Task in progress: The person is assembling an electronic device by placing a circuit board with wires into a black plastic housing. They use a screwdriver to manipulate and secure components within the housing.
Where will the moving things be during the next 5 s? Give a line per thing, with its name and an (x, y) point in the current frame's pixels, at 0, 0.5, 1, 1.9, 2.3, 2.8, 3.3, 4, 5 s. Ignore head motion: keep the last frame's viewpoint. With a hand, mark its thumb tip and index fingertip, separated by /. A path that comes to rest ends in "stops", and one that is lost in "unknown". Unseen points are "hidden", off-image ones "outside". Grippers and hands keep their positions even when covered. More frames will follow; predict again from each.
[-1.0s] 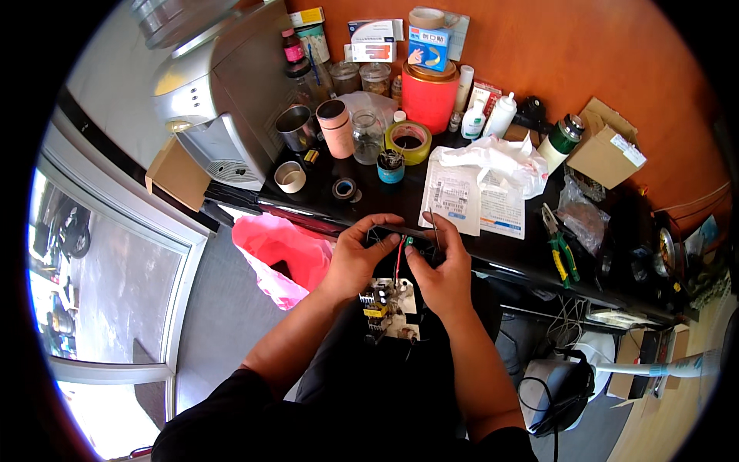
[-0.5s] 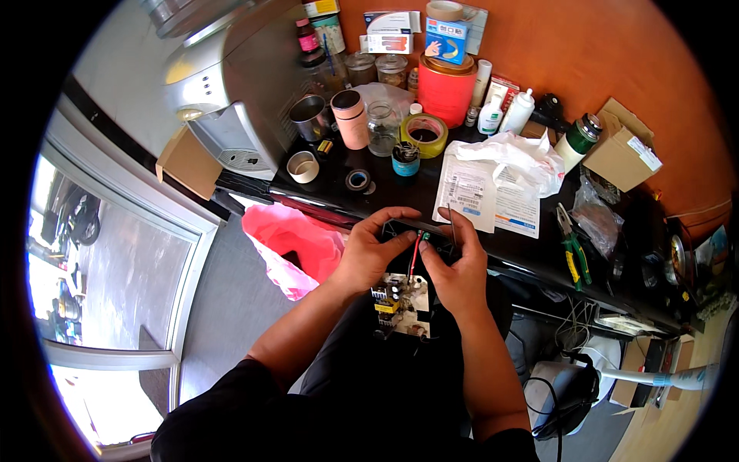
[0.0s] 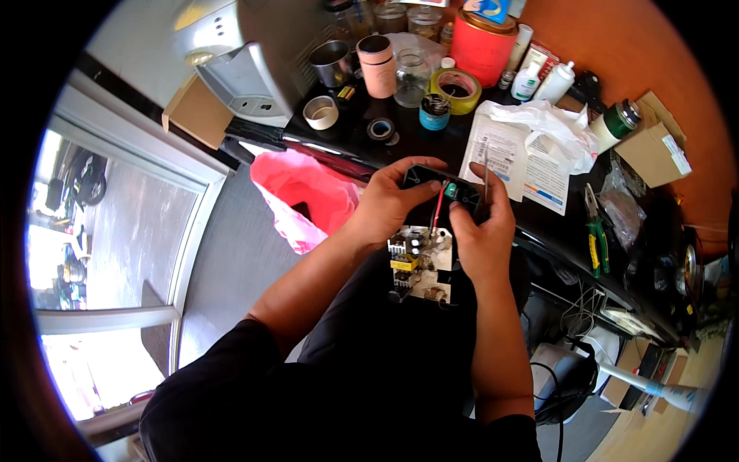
circuit board with wires: (420, 264) (426, 250) (423, 247) (423, 267) stops
left hand: (439, 184)/(444, 165) (435, 174)/(440, 168) (432, 172)/(436, 170) (438, 189)/(443, 170) (440, 188)/(444, 170) (442, 188)/(446, 169) (438, 197)/(448, 170) (442, 198)/(443, 183) (441, 195)/(442, 186)
right hand: (456, 203)/(474, 166) (489, 191)/(471, 167) (473, 191)/(467, 164) (452, 197)/(478, 164) (456, 197)/(479, 168) (457, 195)/(468, 177) stops

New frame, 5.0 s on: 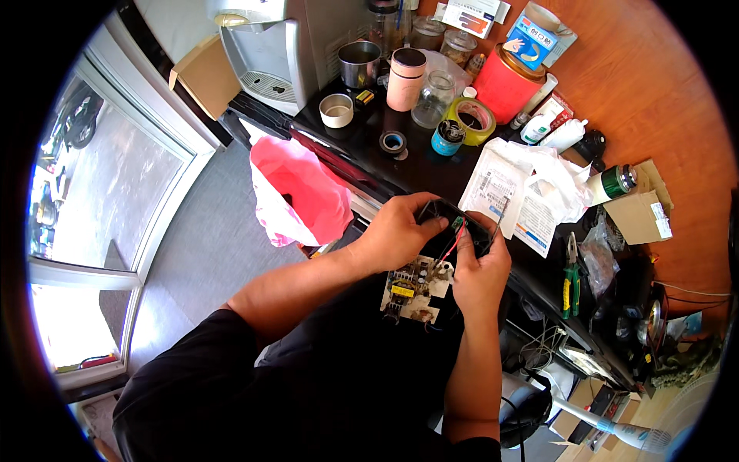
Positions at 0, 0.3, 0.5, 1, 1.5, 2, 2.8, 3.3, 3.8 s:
black plastic housing: (455, 230) (454, 231) (453, 230) (449, 232) (452, 230) (455, 234) (437, 285) stops
thin screwdriver: (499, 223) (497, 223) (497, 222) (493, 225) (499, 229) (505, 233) (466, 359) (454, 378) (453, 377)
left hand: (442, 221)/(444, 212) (442, 221)/(444, 212) (445, 222)/(447, 212) (445, 222)/(451, 211) (441, 238)/(455, 212) (443, 238)/(454, 211) (421, 297)/(433, 291) (397, 307)/(400, 317) (401, 300)/(407, 307)
right hand: (463, 228)/(472, 216) (463, 228)/(470, 217) (462, 228)/(470, 218) (459, 229)/(469, 219) (465, 229)/(472, 218) (466, 233)/(477, 221) (455, 307)/(470, 306) (446, 325)/(451, 332) (448, 321)/(455, 328)

